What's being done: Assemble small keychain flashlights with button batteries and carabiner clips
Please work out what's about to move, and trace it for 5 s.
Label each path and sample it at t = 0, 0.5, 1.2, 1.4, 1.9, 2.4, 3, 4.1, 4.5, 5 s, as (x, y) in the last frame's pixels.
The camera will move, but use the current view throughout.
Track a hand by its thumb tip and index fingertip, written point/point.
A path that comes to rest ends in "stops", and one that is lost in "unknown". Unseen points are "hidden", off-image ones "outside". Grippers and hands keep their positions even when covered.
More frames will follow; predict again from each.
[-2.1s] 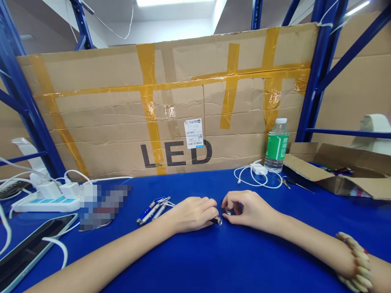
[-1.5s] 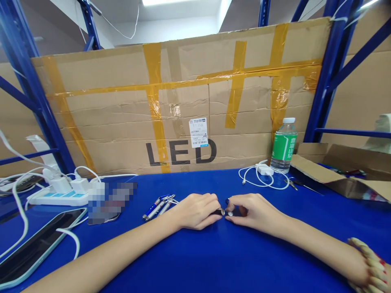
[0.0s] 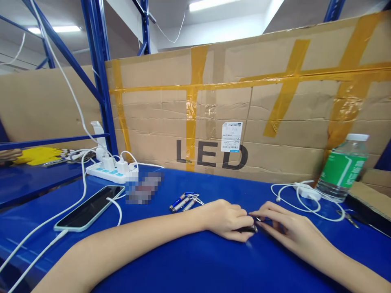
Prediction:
black keychain flashlight body: (247, 230) (246, 228) (246, 227) (246, 227) (245, 227) (244, 227) (244, 226) (245, 227) (245, 226) (245, 210)
left hand: (253, 235)/(244, 225) (252, 234)/(242, 225) (249, 232)/(243, 225) (250, 231)/(244, 225) (251, 232)/(243, 225) (249, 232)/(241, 225) (250, 232)/(241, 225) (249, 232)/(241, 224) (250, 232)/(241, 224) (248, 215)/(241, 211)
right hand: (259, 222)/(247, 215) (260, 221)/(249, 217) (261, 219)/(250, 218) (263, 222)/(252, 220) (263, 224)/(253, 223) (263, 226)/(252, 225) (264, 227)/(251, 225) (267, 229)/(250, 220) (266, 228)/(251, 221) (267, 220)/(259, 219)

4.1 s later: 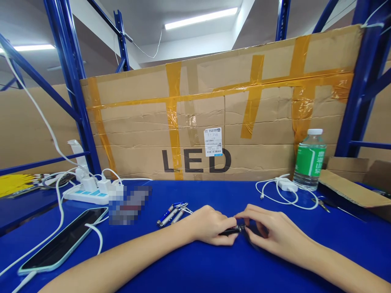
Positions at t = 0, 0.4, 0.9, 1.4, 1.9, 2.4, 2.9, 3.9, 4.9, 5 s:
black keychain flashlight body: (232, 231) (232, 230) (230, 213) (236, 215) (234, 213) (236, 225) (241, 223) (239, 216) (241, 228) (242, 226)
small silver end cap: (243, 229) (243, 228) (244, 221) (243, 213) (241, 213) (243, 226) (246, 223) (245, 218) (248, 230) (248, 226)
left hand: (235, 235)/(228, 229) (236, 236)/(228, 229) (233, 218)/(227, 216) (235, 220)/(236, 213) (236, 220)/(236, 212) (235, 226)/(238, 221) (238, 224)/(244, 221) (238, 220)/(243, 217) (244, 233)/(247, 232) (244, 232)/(250, 226)
right hand: (250, 229)/(235, 223) (250, 229)/(236, 224) (249, 221)/(243, 221) (250, 215)/(245, 214) (245, 215)/(242, 214) (242, 228)/(247, 230) (244, 223)/(250, 234) (248, 220)/(245, 215) (246, 229)/(258, 239) (245, 228)/(258, 238)

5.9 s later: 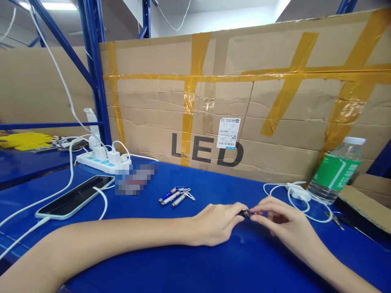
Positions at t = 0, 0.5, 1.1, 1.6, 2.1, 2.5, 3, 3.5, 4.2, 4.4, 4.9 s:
small silver end cap: (247, 213) (247, 214) (249, 218) (248, 220) (248, 219) (249, 214) (253, 219) stops
left hand: (241, 218)/(249, 214) (241, 220)/(247, 219) (239, 220)/(245, 222) (240, 222)/(245, 221) (239, 219)/(241, 219) (242, 217)/(247, 211) (245, 222)/(255, 214) (245, 223)/(255, 217) (248, 223)/(262, 217) (248, 223)/(265, 220) (247, 223)/(260, 222)
right hand: (250, 216)/(249, 214) (256, 215)/(249, 215) (254, 217)/(253, 223) (252, 219)/(255, 224) (249, 218)/(257, 226) (251, 216)/(258, 221) (253, 224)/(260, 224) (251, 220)/(260, 227) (251, 221)/(264, 226) (251, 218)/(264, 224) (249, 219)/(260, 225)

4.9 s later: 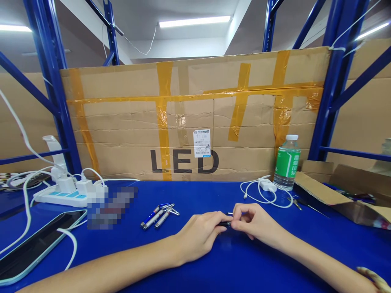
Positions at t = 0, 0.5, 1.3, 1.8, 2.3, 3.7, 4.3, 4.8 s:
left hand: (225, 227)/(235, 223) (223, 228)/(226, 229) (224, 228)/(226, 228) (224, 229)/(228, 227) (223, 226)/(235, 222) (223, 229)/(227, 230) (224, 229)/(231, 230) (223, 225)/(233, 222)
right hand: (226, 223)/(237, 226) (226, 225)/(236, 228) (227, 228)/(236, 230) (226, 226)/(236, 229) (225, 222)/(237, 227) (229, 225)/(232, 229) (228, 228)/(234, 235) (226, 223)/(238, 230)

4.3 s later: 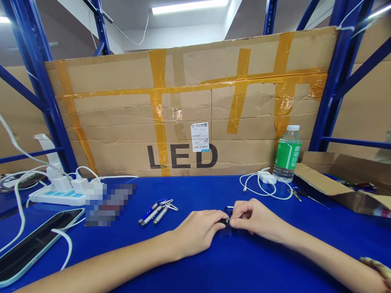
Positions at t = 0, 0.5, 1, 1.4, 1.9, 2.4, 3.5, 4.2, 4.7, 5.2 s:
black keychain flashlight body: (223, 221) (222, 215) (220, 212) (220, 213) (220, 213) (220, 213) (221, 215) (218, 218) stops
small silver end cap: (228, 221) (228, 215) (225, 212) (225, 212) (225, 213) (225, 212) (226, 214) (223, 217) (224, 219) (223, 215)
left hand: (223, 224)/(229, 225) (222, 219)/(232, 216) (219, 217)/(226, 215) (218, 216)/(225, 216) (219, 217)/(225, 216) (219, 218)/(227, 217) (219, 217)/(225, 219) (218, 223)/(219, 220) (218, 225)/(220, 221) (216, 219)/(218, 218)
right hand: (227, 223)/(233, 230) (224, 218)/(236, 225) (226, 214)/(223, 210) (227, 212)/(225, 214) (226, 215)/(224, 214) (227, 214)/(225, 214) (227, 214)/(227, 215) (221, 219)/(228, 223) (221, 221)/(231, 225) (220, 218)/(228, 223)

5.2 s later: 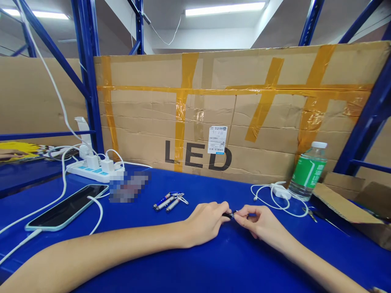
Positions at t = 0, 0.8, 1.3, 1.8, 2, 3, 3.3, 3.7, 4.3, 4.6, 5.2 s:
right hand: (231, 216)/(237, 223) (236, 209)/(235, 210) (236, 217)/(236, 218) (233, 221)/(234, 219) (230, 221)/(231, 220) (235, 219)/(234, 217) (236, 219)/(237, 220) (235, 217)/(238, 219) (237, 216)/(233, 214) (238, 216)/(232, 213) (236, 218)/(235, 218)

